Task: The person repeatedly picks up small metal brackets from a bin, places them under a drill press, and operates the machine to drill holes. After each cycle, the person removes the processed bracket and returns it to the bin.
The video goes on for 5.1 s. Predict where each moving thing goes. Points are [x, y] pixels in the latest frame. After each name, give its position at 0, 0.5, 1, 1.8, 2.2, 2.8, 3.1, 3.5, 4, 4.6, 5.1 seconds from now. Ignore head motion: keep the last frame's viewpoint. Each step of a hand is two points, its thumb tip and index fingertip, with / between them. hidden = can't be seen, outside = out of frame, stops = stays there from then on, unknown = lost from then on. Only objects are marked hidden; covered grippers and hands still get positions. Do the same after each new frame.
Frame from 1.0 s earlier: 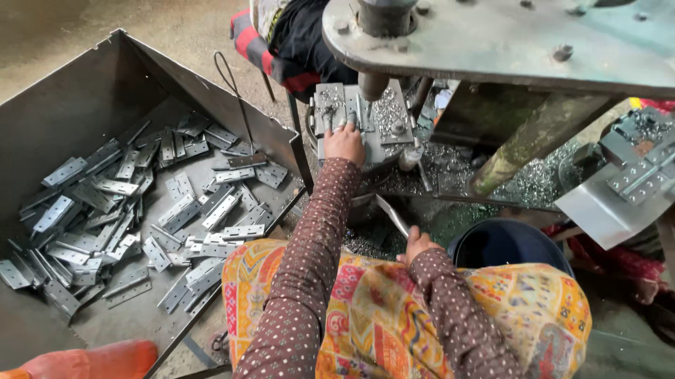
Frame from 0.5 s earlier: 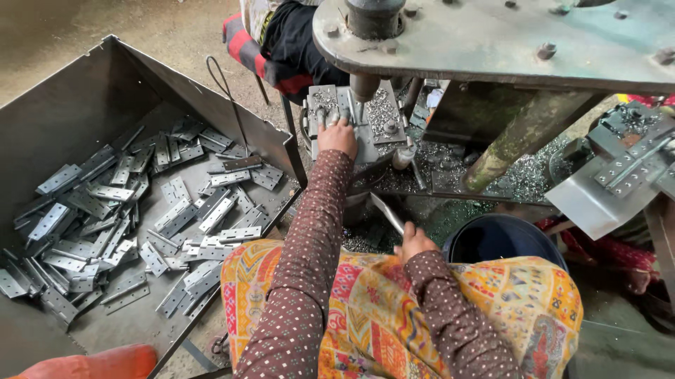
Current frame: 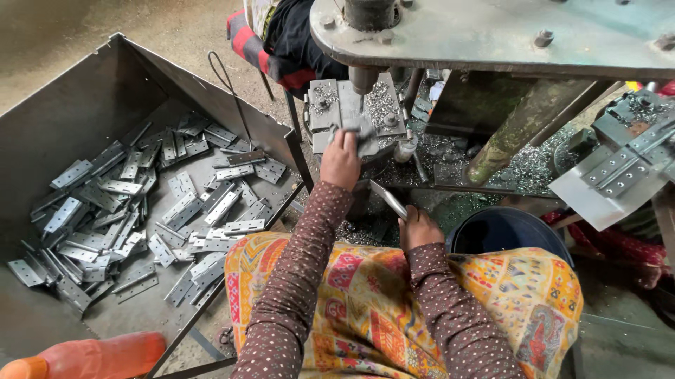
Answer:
steel hinge bracket: [353, 132] [353, 133] [355, 121] [354, 117] [353, 118] [352, 106] [350, 96] [353, 96] [294, 123] hidden hidden
metal drill press lever: [389, 200] [391, 200] [388, 207] [386, 202] [388, 204] [388, 205] [389, 203] [388, 208] [405, 206] [400, 197] [401, 205]
left hand: [361, 141]/[356, 135] [351, 166]/[350, 149] [358, 141]/[354, 136] [358, 136]/[353, 132] [357, 136]/[351, 132] [356, 129]/[351, 125] [355, 131]/[352, 129] [354, 131]/[354, 129] [307, 136]/[307, 116] [243, 213]/[247, 210] [253, 176]/[260, 162]
right hand: [401, 219]/[410, 207] [401, 220]/[410, 208] [406, 232]/[411, 225] [402, 237]/[412, 222] [397, 245]/[414, 218] [396, 244]/[412, 216] [398, 247]/[413, 213] [394, 250]/[409, 222] [408, 222]/[417, 208] stops

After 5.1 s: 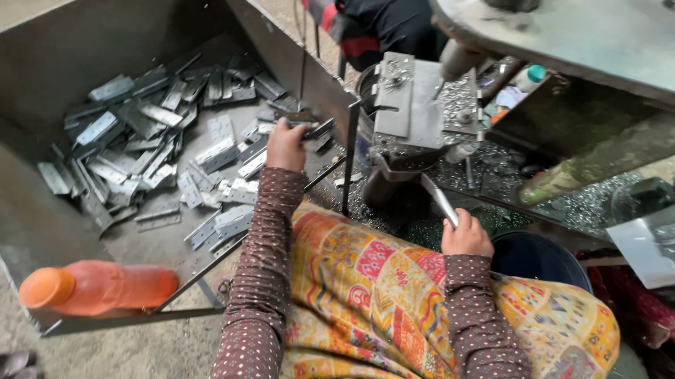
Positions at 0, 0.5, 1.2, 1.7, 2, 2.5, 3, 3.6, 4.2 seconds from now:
steel hinge bracket: [298, 122] [408, 108] [411, 108] [411, 115] [414, 117] [415, 110] stops
metal drill press lever: [441, 201] [435, 197] [433, 197] [435, 197] [435, 197] [427, 196] [423, 198] [426, 194] [423, 202]
left hand: [296, 139]/[308, 125] [390, 128]/[392, 121] [391, 117]/[393, 91] [387, 126]/[395, 111] [405, 132]/[396, 110] [421, 130]/[408, 129] [419, 129]/[406, 126] [418, 133]/[404, 129] [413, 129]/[404, 128]
right hand: [447, 221]/[459, 210] [442, 219]/[453, 207] [440, 218]/[452, 207] [441, 218]/[453, 208] [440, 218]/[452, 207] [435, 230]/[447, 218] [429, 234]/[442, 226] [428, 230]/[449, 220] [425, 244]/[443, 232]

